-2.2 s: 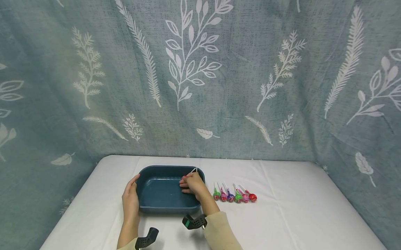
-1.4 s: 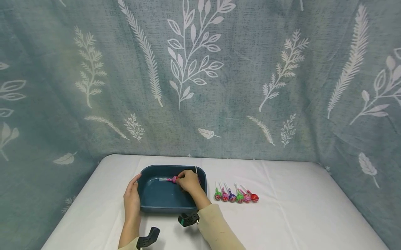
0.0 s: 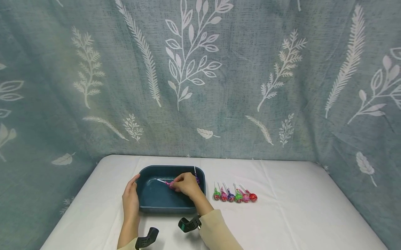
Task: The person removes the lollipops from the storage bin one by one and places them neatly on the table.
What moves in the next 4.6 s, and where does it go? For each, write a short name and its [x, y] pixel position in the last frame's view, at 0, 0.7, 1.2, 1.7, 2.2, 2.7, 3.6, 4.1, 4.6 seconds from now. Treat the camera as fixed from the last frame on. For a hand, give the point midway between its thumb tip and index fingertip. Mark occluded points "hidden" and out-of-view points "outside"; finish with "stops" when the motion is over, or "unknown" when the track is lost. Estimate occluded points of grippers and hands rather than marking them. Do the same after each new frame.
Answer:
pink lollipop: [170, 185] [183, 184] [196, 185] [204, 182] [221, 179] [244, 180] [260, 194] stops
right hand: [178, 182] [191, 180] [204, 180] [212, 177] [228, 175] [250, 176] [266, 189] stops

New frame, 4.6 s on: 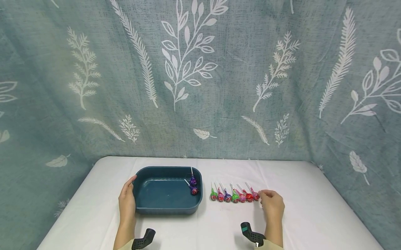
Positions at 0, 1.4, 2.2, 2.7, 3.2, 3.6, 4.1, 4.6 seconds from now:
blue and red lollipop: [194, 190] [194, 190] [194, 190] [183, 195] [177, 202] [176, 200] [174, 198] [184, 193]
right hand: [264, 189] [214, 171] [187, 171] [183, 178] [180, 188] [180, 192] [179, 187] [189, 181]

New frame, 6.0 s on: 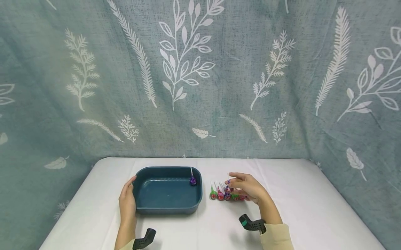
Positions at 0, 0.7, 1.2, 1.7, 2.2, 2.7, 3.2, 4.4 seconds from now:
blue and red lollipop: [229, 187] [257, 187] [263, 193] [262, 194] [262, 193] [263, 192] [262, 193] hidden
right hand: [233, 176] [259, 179] [264, 183] [263, 183] [262, 184] [263, 182] [261, 185] [241, 172]

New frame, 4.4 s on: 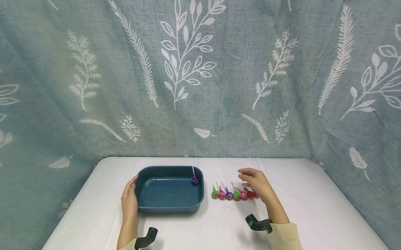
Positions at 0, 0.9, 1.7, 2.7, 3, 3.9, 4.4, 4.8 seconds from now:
purple lollipop: [195, 181] [195, 181] hidden [181, 181] [179, 182] [177, 182] [175, 184] [178, 186]
right hand: [243, 171] [195, 169] [189, 171] [185, 175] [183, 179] [182, 185] [180, 184] [184, 185]

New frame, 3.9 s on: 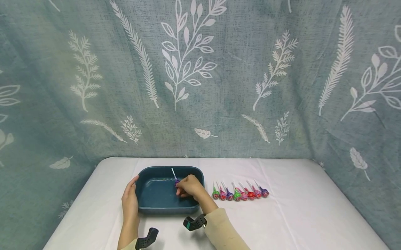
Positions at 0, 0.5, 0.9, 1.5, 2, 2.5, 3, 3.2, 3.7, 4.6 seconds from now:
purple lollipop: [177, 183] [176, 184] [179, 186] [187, 186] [199, 185] [218, 181] [230, 178] [235, 177] [253, 178] [272, 190]
right hand: [182, 185] [180, 185] [184, 186] [192, 184] [205, 183] [222, 179] [235, 175] [240, 174] [258, 176] [277, 187]

